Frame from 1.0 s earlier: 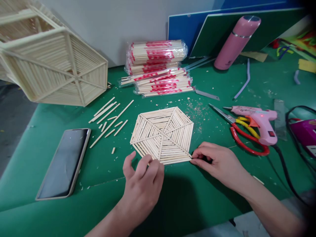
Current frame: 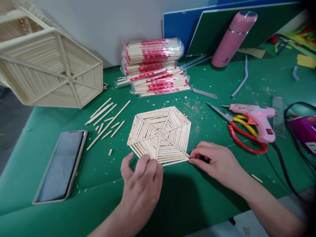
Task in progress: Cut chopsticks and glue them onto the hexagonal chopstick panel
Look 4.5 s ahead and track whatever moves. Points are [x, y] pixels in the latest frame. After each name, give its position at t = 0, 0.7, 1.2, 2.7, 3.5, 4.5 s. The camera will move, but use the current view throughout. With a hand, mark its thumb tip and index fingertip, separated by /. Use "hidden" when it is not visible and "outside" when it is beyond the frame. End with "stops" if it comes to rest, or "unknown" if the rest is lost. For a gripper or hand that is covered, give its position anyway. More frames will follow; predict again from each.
left hand: [153, 171]/[159, 168] [154, 167]/[158, 169] [156, 163]/[158, 168] [156, 166]/[156, 166] [153, 172]/[159, 169] [154, 176]/[159, 169]

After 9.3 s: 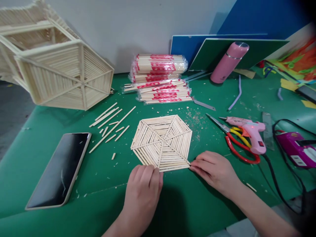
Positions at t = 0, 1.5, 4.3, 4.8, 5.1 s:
left hand: [160, 173]/[160, 175] [160, 174]/[160, 173] [132, 168]/[132, 162] stops

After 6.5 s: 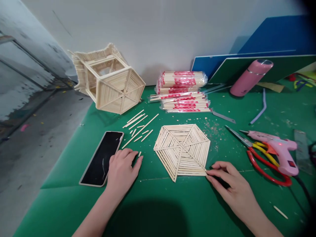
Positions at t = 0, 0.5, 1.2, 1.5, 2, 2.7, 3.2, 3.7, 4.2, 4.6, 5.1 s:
long wooden chopstick: [140, 131] [140, 131] [144, 128] [146, 122] [176, 183] [175, 180] [175, 180] [179, 185] [181, 187] [180, 184] [179, 184]
left hand: [141, 157]/[139, 155] [143, 153]/[143, 156] [137, 136]/[134, 141] [134, 139]/[133, 140] [169, 183]/[171, 184] [175, 181]/[180, 174] [172, 183]/[178, 175] [176, 182]/[180, 172] [177, 183]/[180, 172] [178, 186]/[181, 173] [178, 186]/[181, 174]
right hand: [211, 178]/[208, 175] [212, 177]/[210, 174] [217, 175]/[214, 166] [221, 173]/[219, 161] [219, 186]/[211, 180] [216, 181]/[210, 174] [212, 176]/[207, 171] [212, 176]/[207, 171] [213, 175]/[207, 170] [213, 171]/[206, 163] [203, 167]/[195, 163]

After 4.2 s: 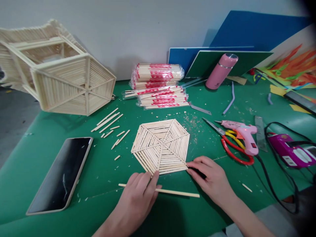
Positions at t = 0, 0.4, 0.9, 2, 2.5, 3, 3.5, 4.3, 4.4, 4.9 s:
long wooden chopstick: [159, 190] [158, 188] [158, 187] [158, 187] [158, 189] [155, 180] [156, 177] stops
left hand: [157, 186]/[159, 173] [158, 189]/[161, 174] [158, 189]/[161, 175] [158, 189]/[160, 174] [158, 192]/[161, 183] [155, 185]/[157, 179] [153, 180]/[158, 178] [152, 178]/[158, 178] [152, 179]/[157, 178] [150, 180]/[156, 179]
right hand: [192, 170]/[186, 166] [191, 166]/[185, 159] [182, 163]/[174, 161] [193, 140]/[191, 145] [236, 181]/[232, 169] [191, 176]/[187, 175] [192, 174]/[187, 172] [196, 172]/[191, 168] [195, 172]/[191, 170] [194, 172]/[190, 171]

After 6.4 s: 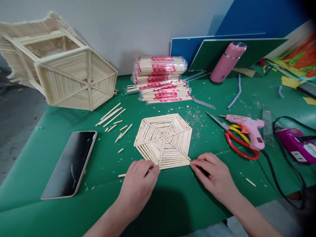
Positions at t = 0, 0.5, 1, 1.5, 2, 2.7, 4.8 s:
pink hot glue gun: [249, 126] [249, 126] [249, 126] [249, 126] [249, 126] [249, 126] [255, 120]
right hand: [195, 166]/[191, 166] [195, 167]/[191, 165] [195, 167]/[191, 166] [196, 166]/[191, 166] [196, 166]/[191, 166] [200, 164]/[195, 161] [252, 125]/[258, 122]

